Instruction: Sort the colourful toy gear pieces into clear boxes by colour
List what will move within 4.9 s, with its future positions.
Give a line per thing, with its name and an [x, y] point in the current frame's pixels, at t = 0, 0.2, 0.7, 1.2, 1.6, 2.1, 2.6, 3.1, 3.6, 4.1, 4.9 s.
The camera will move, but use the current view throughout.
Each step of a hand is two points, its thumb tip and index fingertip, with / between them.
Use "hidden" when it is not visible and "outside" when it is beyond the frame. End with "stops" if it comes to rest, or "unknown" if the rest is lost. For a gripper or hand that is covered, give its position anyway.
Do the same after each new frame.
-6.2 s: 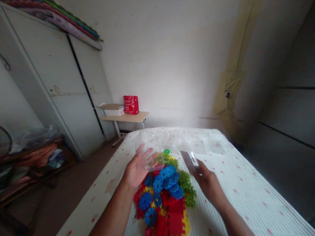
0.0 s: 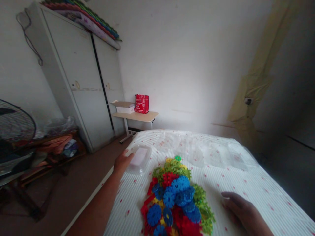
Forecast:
left hand: [134, 154]/[129, 152] [135, 162]/[131, 155] [136, 158]/[134, 151] [174, 159]/[181, 149] [175, 153]/[182, 144] [170, 150]/[177, 143] [177, 157]/[177, 155] [183, 158]/[176, 156] [182, 157]/[175, 155] [179, 156]/[172, 154] [172, 164]/[172, 163]
right hand: [226, 198]/[221, 198] [225, 199]/[220, 199] [225, 196]/[220, 192] [216, 175]/[211, 158] [217, 169]/[212, 153] [244, 167]/[239, 156] [249, 173]/[241, 158] [245, 174]/[240, 159] [236, 165]/[235, 155] [230, 164]/[229, 153] [194, 174]/[189, 170]

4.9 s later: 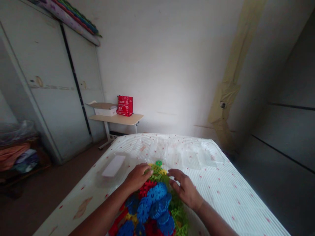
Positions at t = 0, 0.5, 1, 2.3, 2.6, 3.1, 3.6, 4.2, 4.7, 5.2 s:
pile of colourful toy gears: [154, 205] [152, 204] [151, 208] [147, 213] [146, 214] [145, 216] [147, 217] [149, 219] [150, 217] [151, 230]
left hand: [152, 171]/[153, 169] [148, 170]/[152, 165] [146, 176]/[150, 170] [130, 186]/[137, 181] [129, 189]/[137, 181] outside/[114, 196] [138, 230]/[128, 193] [138, 203]/[137, 182] [121, 223]/[128, 200] outside/[110, 227]

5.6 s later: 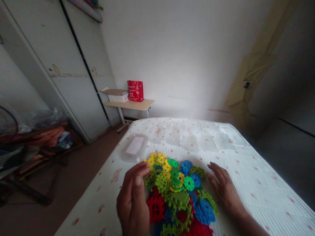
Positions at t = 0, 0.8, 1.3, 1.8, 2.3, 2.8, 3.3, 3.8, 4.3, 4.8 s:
pile of colourful toy gears: [174, 195] [174, 195] [175, 190] [177, 183] [176, 187] stops
left hand: [138, 179]/[149, 172] outside/[151, 218] [176, 215]/[175, 185] [186, 186]/[174, 163] [167, 196]/[164, 183] [144, 174]/[142, 178] [156, 175]/[155, 161] [154, 173]/[153, 161] [162, 168]/[157, 157] [170, 163]/[161, 154]
right hand: [210, 176]/[207, 166] [224, 214]/[220, 195] [194, 188]/[194, 175] [189, 167]/[188, 158] [170, 163]/[167, 151] [211, 169]/[209, 164] [197, 167]/[196, 162] [198, 167]/[196, 164] [199, 167]/[196, 164] [196, 170]/[193, 167]

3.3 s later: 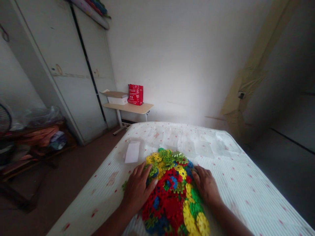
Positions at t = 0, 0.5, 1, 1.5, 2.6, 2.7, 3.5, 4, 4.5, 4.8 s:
pile of colourful toy gears: [170, 190] [171, 190] [172, 190] [171, 192] [181, 196] [181, 196] [176, 197] [180, 194] [181, 189] [181, 193]
left hand: [152, 180]/[152, 166] [150, 177]/[150, 165] [159, 173]/[154, 162] [167, 168]/[158, 158] unknown
right hand: [193, 173]/[192, 169] [194, 174]/[192, 170] [195, 173]/[193, 170] [192, 176]/[190, 173] [184, 165]/[179, 156] [183, 166]/[178, 156] unknown

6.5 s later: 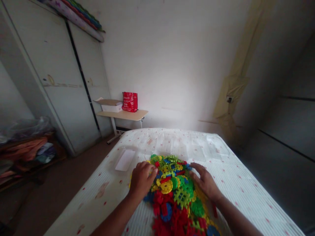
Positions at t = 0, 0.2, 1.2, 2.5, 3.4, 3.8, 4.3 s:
pile of colourful toy gears: [176, 195] [172, 190] [170, 191] [172, 199] [176, 200] [173, 198] [170, 198]
left hand: [155, 171]/[155, 171] [159, 164]/[155, 158] [163, 170]/[167, 168] [157, 185]/[156, 178] [164, 169]/[162, 159] [162, 166]/[161, 160] [158, 168]/[162, 163]
right hand: [192, 172]/[189, 166] [181, 168]/[180, 161] [186, 196]/[175, 194] [177, 174]/[176, 175] [182, 173]/[182, 166] [171, 170]/[168, 165] [165, 173]/[160, 165]

